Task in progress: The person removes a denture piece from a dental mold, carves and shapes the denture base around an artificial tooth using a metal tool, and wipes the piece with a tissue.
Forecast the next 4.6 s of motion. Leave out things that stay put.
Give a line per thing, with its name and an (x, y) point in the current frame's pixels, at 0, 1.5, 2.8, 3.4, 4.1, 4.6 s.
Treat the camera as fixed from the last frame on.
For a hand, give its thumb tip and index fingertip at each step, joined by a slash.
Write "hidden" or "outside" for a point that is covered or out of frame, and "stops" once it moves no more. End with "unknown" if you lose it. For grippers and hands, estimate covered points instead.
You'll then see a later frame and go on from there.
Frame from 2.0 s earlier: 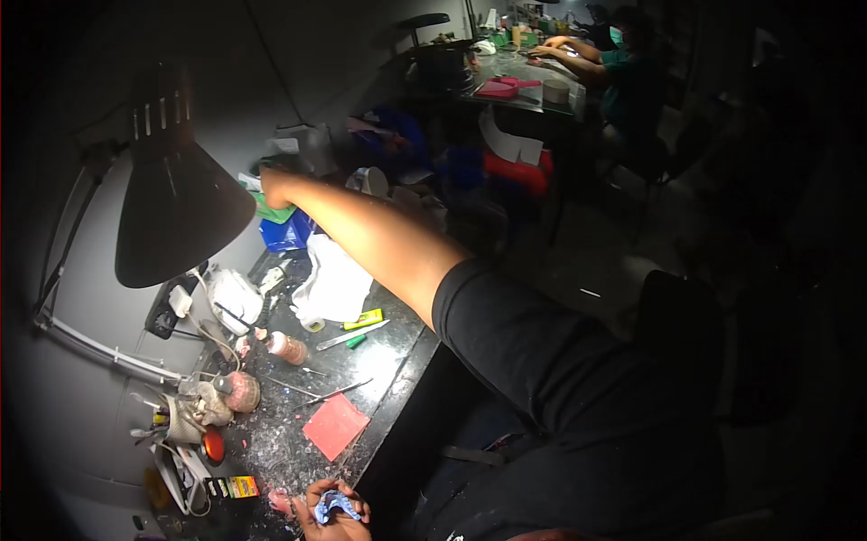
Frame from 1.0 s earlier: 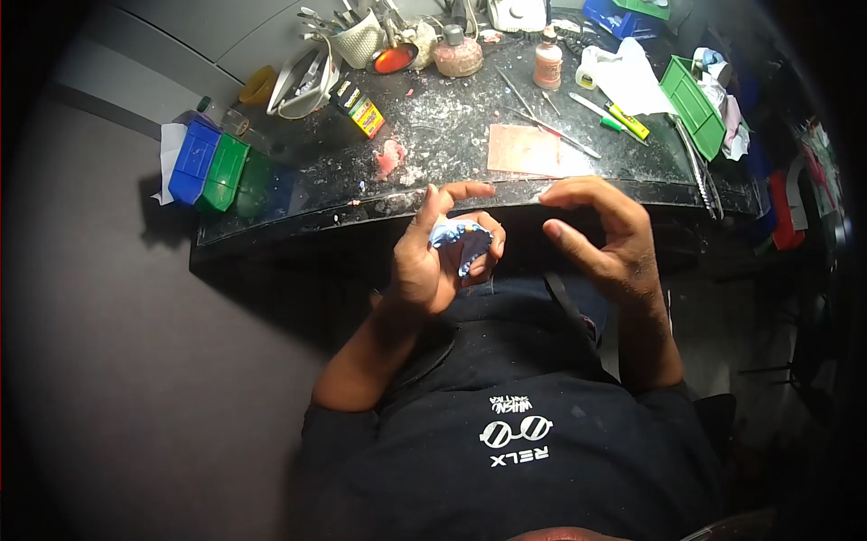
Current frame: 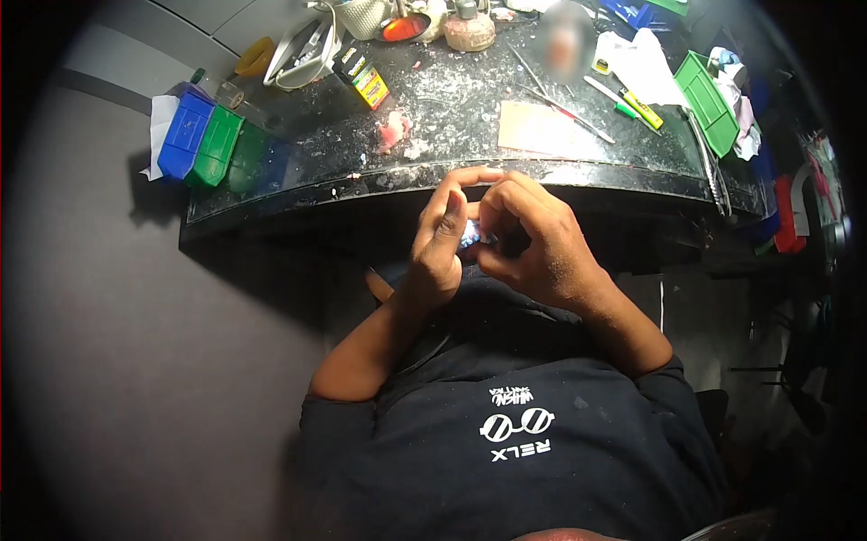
light blue dental mold: (471, 235) (472, 203) (519, 245) (529, 235) (497, 261) (483, 236)
small pink denture piece: hidden hidden (502, 239) (506, 231) (497, 252) (479, 225)
left hand: (450, 186)/(495, 171) (425, 183)/(473, 162) (450, 298)/(504, 194) (477, 246)/(494, 210) (433, 218)/(497, 248) (419, 207)/(491, 218)
right hand: (486, 247)/(498, 224) (498, 228)/(508, 197) (545, 268)/(561, 222) (561, 266)/(579, 223) (518, 310)/(533, 246) (643, 115)/(648, 106)

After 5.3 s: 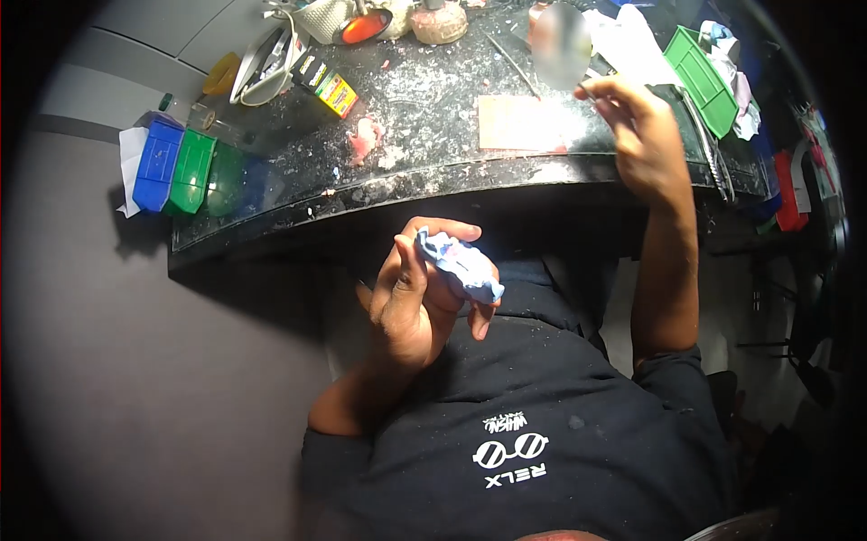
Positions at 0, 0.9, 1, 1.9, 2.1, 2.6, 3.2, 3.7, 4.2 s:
light blue dental mold: (461, 265) (468, 271) (467, 272) (464, 275) (455, 266) (442, 255) (449, 263) (483, 257) (473, 248)
double-ended metal carving tool: (580, 89) (588, 277) (585, 278) (599, 279) (604, 262) (580, 235) (568, 238) (648, 198) (626, 279)
left hand: (378, 237)/(465, 226) (393, 239)/(477, 237) (393, 239)/(478, 237) (398, 236)/(483, 234) (397, 222)/(485, 244) (420, 223)/(475, 262) (423, 225)/(476, 265) (450, 265)/(458, 231) (491, 268)/(448, 249)
right hand: (600, 110)/(585, 89) (533, 266)/(541, 249) (531, 267)/(539, 250) (545, 265)/(558, 251) (544, 259)/(564, 244) (518, 257)/(532, 235) (505, 263)/(516, 247) (635, 208)/(630, 184) (576, 280)/(594, 252)

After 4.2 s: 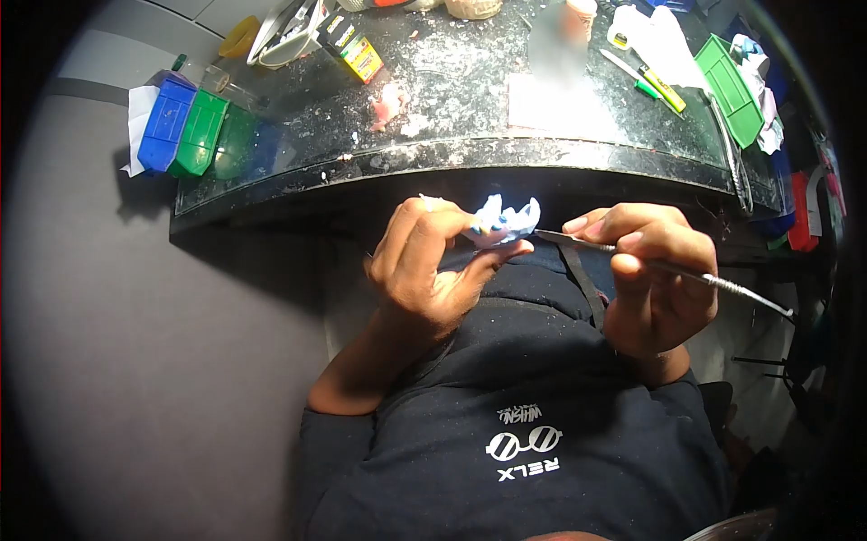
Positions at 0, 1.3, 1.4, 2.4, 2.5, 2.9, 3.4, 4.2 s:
light blue dental mold: (501, 222) (484, 216) (484, 223) (481, 249) (483, 249) (484, 253) (493, 233) (517, 269)
double-ended metal carving tool: (664, 266) (678, 211) (659, 224) (612, 204) (612, 205) (610, 205) (672, 140) (667, 128)
left hand: (517, 246)/(476, 220) (518, 235)/(472, 211) (517, 240)/(468, 214) (520, 252)/(480, 234) (519, 254)/(481, 233) (522, 258)/(482, 233) (512, 254)/(487, 220) (497, 223)/(522, 276)
right hand: (618, 261)/(637, 234) (659, 213)/(647, 189) (626, 231)/(621, 205) (576, 216)/(575, 196) (579, 215)/(573, 202) (574, 214)/(567, 205) (656, 126)/(682, 161) (507, 273)/(523, 251)

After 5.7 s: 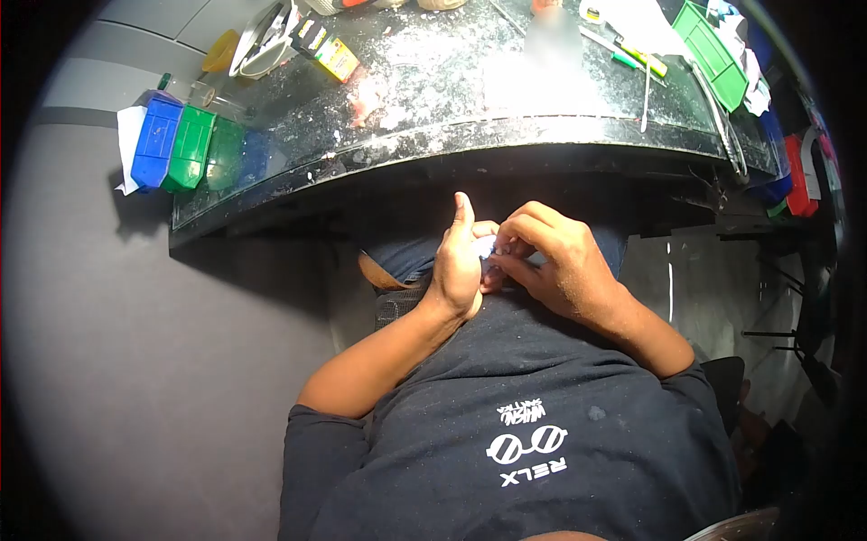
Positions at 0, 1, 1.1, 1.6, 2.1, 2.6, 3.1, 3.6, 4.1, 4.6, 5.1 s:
light blue dental mold: (485, 252) (480, 247) (473, 255) (476, 267) (478, 281) stops
small pink denture piece: (493, 256) (511, 221) (510, 226) (521, 249) (528, 248) (529, 245) (528, 241) stops
left hand: (451, 195)/(508, 248) (493, 222)/(500, 215) (494, 225)/(498, 221) (507, 247)/(510, 237) (511, 251)/(515, 243) (507, 250)/(516, 233) (511, 246)/(515, 234) stops
right hand: (504, 262)/(512, 245) (530, 235)/(521, 219) (527, 235)/(517, 220) (525, 244)/(531, 221) (530, 247)/(540, 228) (528, 240)/(540, 224) (527, 238)/(538, 221) unknown

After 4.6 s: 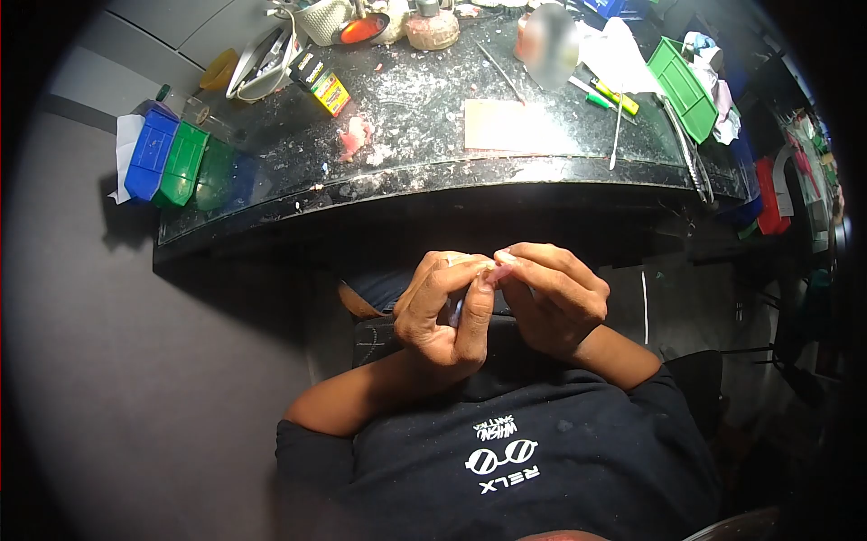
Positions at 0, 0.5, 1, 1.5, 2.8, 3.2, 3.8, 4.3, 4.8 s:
light blue dental mold: (454, 311) (454, 309) (454, 307) (454, 307) (454, 305) (454, 304) (454, 302) (449, 272) (459, 282)
small pink denture piece: (496, 273) (496, 272) (495, 271) (495, 271) (495, 270) (494, 269) (494, 266) (486, 248) (465, 270)
left hand: (485, 276)/(486, 267) (484, 276)/(484, 267) (483, 275)/(485, 267) (483, 275)/(485, 267) (483, 275)/(485, 268) (481, 275)/(484, 267) (482, 271)/(484, 263) (472, 251)/(479, 245) (391, 216)/(476, 267)
right hand: (498, 269)/(506, 258) (498, 269)/(506, 257) (498, 268)/(508, 257) (497, 267)/(507, 258) (498, 267)/(506, 258) (498, 266)/(506, 257) (499, 265)/(507, 253) (504, 254)/(498, 235) (487, 276)/(478, 264)

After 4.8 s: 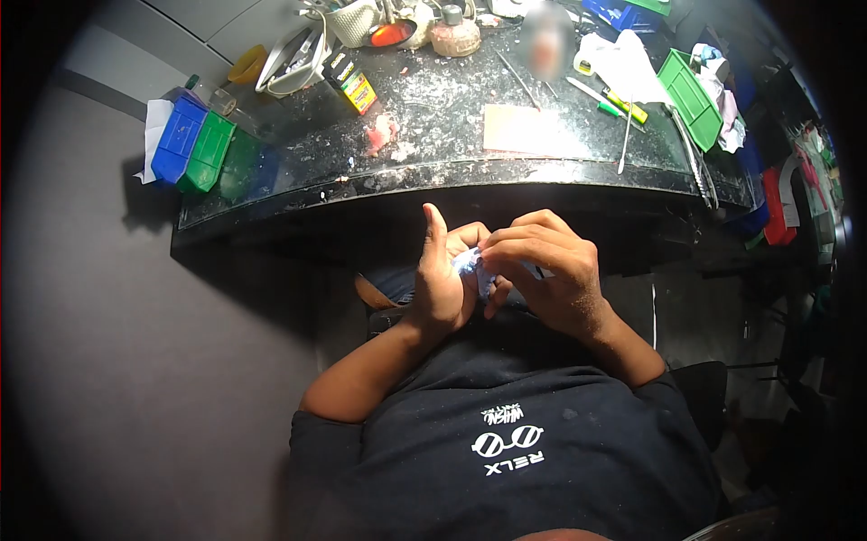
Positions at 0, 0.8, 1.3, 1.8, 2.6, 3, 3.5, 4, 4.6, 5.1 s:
light blue dental mold: (474, 269) (477, 237) (483, 244) (494, 249) (502, 257) (505, 258) (504, 257) (495, 265) (504, 289) (493, 296)
small pink denture piece: (481, 257) (488, 241) (498, 244) hidden hidden hidden hidden hidden hidden hidden
left hand: (415, 205)/(490, 256) (469, 292)/(465, 190) (496, 255)/(479, 216) (508, 259)/(499, 224) (506, 265)/(507, 236) (506, 269)/(511, 236) (505, 267)/(508, 235) (516, 285)/(507, 224) (518, 307)/(518, 264) (507, 271)/(511, 284)
right hand: (501, 264)/(493, 251) (496, 266)/(499, 236) (501, 267)/(504, 232) (515, 261)/(505, 236) (518, 254)/(506, 247) (523, 257)/(506, 245) (521, 261)/(502, 242) (504, 267)/(499, 258) (515, 281)/(516, 291) (521, 297)/(525, 271)

